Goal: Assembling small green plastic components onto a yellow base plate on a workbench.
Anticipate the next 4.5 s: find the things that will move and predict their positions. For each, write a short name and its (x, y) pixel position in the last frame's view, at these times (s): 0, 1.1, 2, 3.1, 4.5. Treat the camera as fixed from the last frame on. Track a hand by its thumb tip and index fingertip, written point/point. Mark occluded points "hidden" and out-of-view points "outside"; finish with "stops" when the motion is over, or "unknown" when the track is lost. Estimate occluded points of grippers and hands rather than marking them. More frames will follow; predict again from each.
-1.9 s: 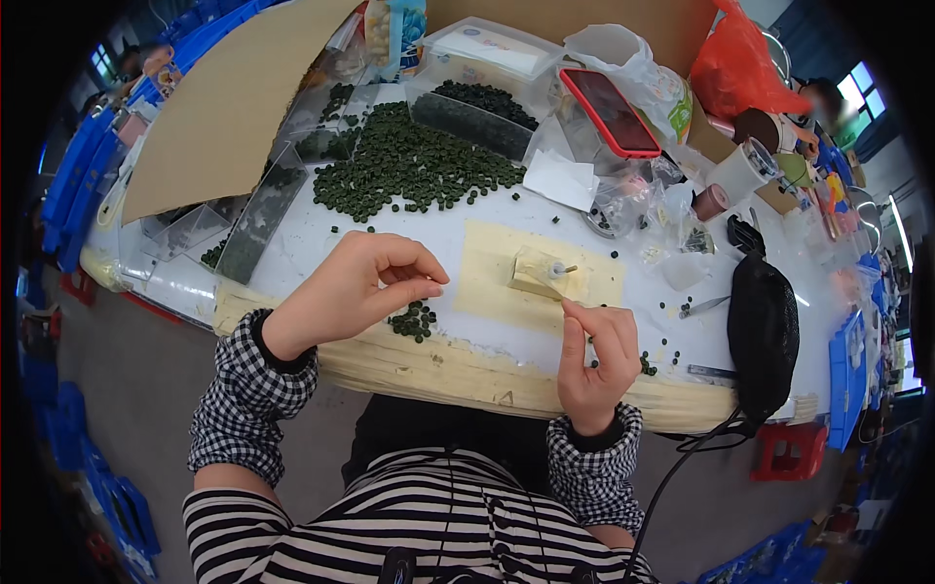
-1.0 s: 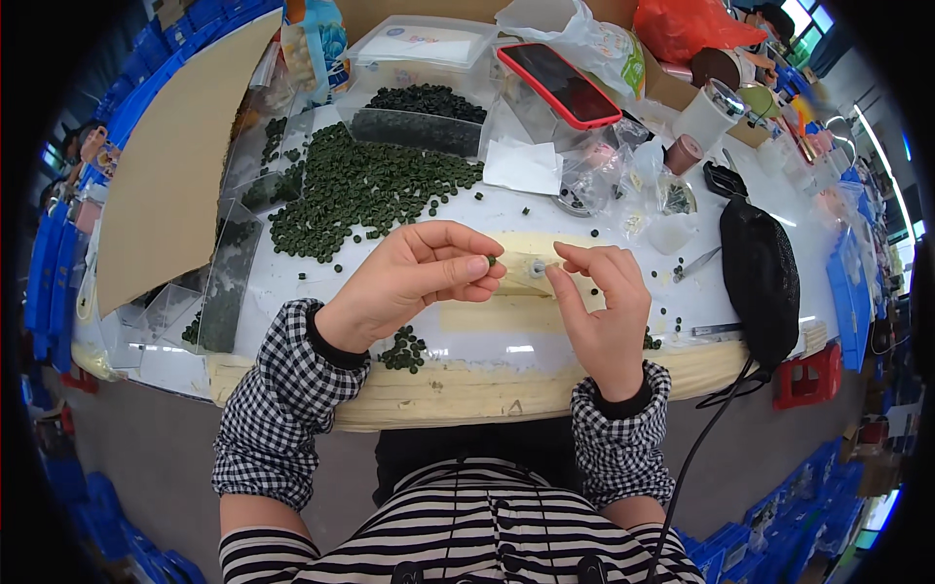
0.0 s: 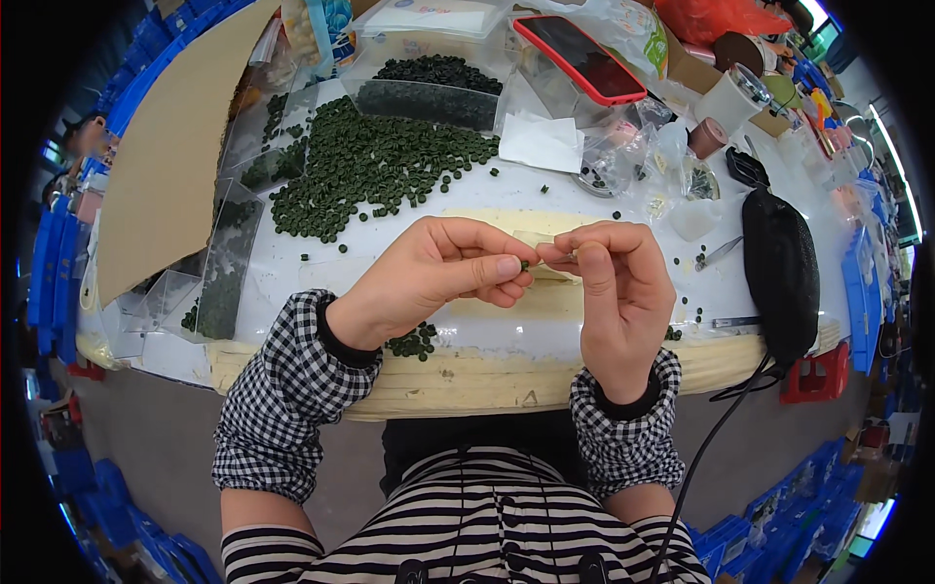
thin needle tool with brass handle: (568, 261) (567, 239) stops
right hand: (585, 245)/(577, 243) (644, 312)/(652, 306) (560, 277)/(571, 265) (544, 281)/(542, 258) (538, 295)/(536, 257)

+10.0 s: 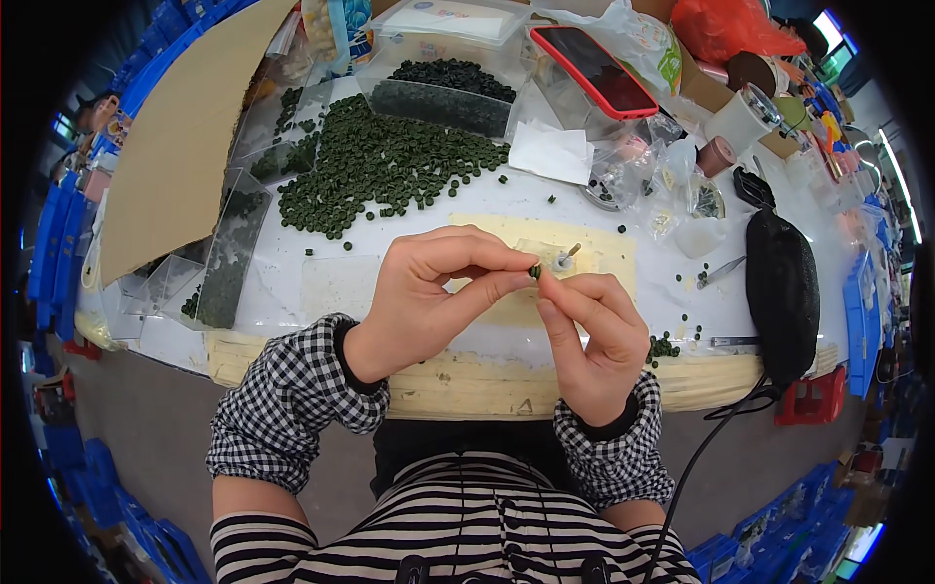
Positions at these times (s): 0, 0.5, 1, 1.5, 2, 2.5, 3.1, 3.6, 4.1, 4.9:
small green plastic cap: (535, 272) (534, 272) (528, 273) (532, 272) (532, 273) (466, 282) hidden hidden hidden hidden
left hand: (513, 288)/(529, 263) (513, 286)/(529, 263) (506, 286)/(524, 265) (508, 285)/(527, 264) (509, 284)/(527, 264) (455, 285)/(463, 273) (413, 202)/(424, 191) (414, 171)/(409, 161) (387, 151)/(385, 134) (303, 217)/(301, 182)
right hand: (541, 305)/(541, 269) (540, 306)/(541, 269) (536, 306)/(535, 274) (540, 306)/(539, 271) (540, 306)/(540, 270) (557, 291)/(558, 261) (548, 367)/(551, 351) (575, 443)/(594, 460) (824, 429)/(822, 431) (751, 200)/(754, 165)

